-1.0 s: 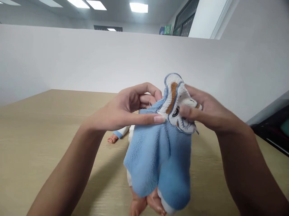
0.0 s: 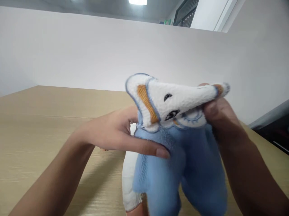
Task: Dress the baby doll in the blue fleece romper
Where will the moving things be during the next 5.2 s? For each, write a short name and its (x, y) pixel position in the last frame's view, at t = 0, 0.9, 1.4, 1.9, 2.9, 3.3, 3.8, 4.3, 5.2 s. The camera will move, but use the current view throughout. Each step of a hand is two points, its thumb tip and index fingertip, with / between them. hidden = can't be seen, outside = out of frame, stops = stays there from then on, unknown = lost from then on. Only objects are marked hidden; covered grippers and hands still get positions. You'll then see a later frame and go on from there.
blue fleece romper: (176, 144) (163, 151) (163, 146) (161, 136) (153, 200) (149, 174) outside (148, 204) (151, 187)
left hand: (160, 158)/(172, 142) (151, 149)/(151, 142) (143, 143)/(134, 148) (143, 172)/(143, 154) (140, 192)/(136, 183) (135, 166)/(133, 165) (135, 212)/(132, 186) (132, 204)/(130, 184) (122, 185)/(121, 158)
right hand: (204, 105)/(181, 95) (196, 192)/(160, 159) (202, 202)/(161, 169) (178, 178)/(146, 134) (156, 193)/(155, 190) (152, 165)/(153, 162) (150, 207)/(159, 211) (151, 207)/(146, 187) (159, 181)/(151, 159)

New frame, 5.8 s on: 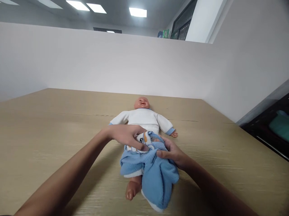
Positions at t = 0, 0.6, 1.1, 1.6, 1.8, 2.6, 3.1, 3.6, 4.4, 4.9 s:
blue fleece romper: (149, 163) (152, 157) (153, 157) (150, 154) (151, 155) (152, 154) (154, 157) (157, 175) (153, 174) (151, 168)
left hand: (149, 152)/(145, 147) (146, 158)/(154, 151) (143, 165)/(153, 162) (137, 166)/(154, 160) (147, 159)/(155, 160) (148, 162)/(156, 153) (151, 166)/(161, 155) (158, 173)/(162, 153) (152, 174)/(156, 150) (149, 174)/(156, 150)
right hand: (157, 153)/(151, 141) (164, 151)/(152, 145) (165, 147)/(155, 150) (164, 142)/(155, 147) (175, 165)/(159, 164) (168, 146)/(161, 143) (168, 154)/(165, 149) (171, 186)/(174, 182) (163, 178)/(161, 167) (157, 179)/(165, 160)

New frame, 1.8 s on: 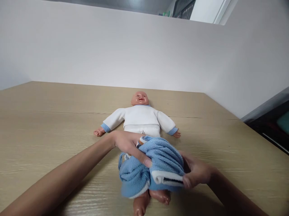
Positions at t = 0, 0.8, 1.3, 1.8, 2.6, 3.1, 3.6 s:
blue fleece romper: (151, 165) (152, 164) (154, 166) (158, 184) (153, 184) (152, 180) (151, 170)
left hand: (147, 174)/(156, 171) (147, 177)/(157, 162) (152, 184)/(164, 166) (160, 187)/(163, 159) (153, 188)/(157, 156) (150, 190)/(157, 158) (149, 180)/(148, 164)
right hand: (182, 183)/(160, 174) (172, 154)/(163, 147) (171, 161)/(168, 153) (174, 198)/(177, 189) (165, 189)/(162, 173) (159, 192)/(167, 167) (171, 179)/(167, 164)

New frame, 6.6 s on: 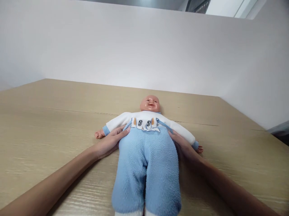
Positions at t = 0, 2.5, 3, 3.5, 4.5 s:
left hand: (130, 129)/(136, 126) (133, 123)/(136, 121) (131, 122)/(135, 119) (127, 120)/(127, 125) (125, 127)/(125, 126)
right hand: (168, 131)/(161, 128) (172, 128)/(165, 124) (171, 129)/(165, 125) (172, 125)/(174, 131) (125, 114)/(122, 112)

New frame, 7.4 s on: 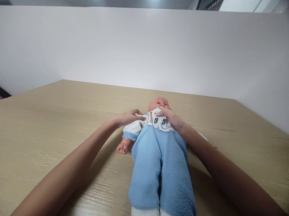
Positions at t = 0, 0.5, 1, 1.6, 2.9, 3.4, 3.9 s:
blue fleece romper: (161, 155) (162, 155) (160, 154) (157, 154) (155, 154) (156, 152) (156, 151)
left hand: (148, 118)/(143, 118) (145, 119)/(140, 119) (150, 110)/(144, 109) (186, 128)/(189, 124) (178, 118)/(174, 118) (172, 114)/(171, 113) (170, 117)/(172, 115)
right hand: (155, 115)/(157, 114) (159, 125)/(163, 125) (198, 151)/(197, 135) (204, 131)/(204, 124) unknown

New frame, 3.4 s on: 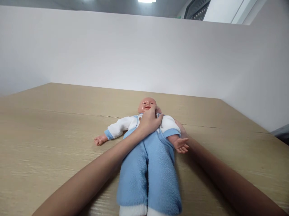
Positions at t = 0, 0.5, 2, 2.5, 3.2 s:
left hand: (162, 114)/(161, 113) (160, 117)/(162, 115) (127, 127)/(124, 135) (135, 120)/(133, 122) (175, 135)/(177, 125)

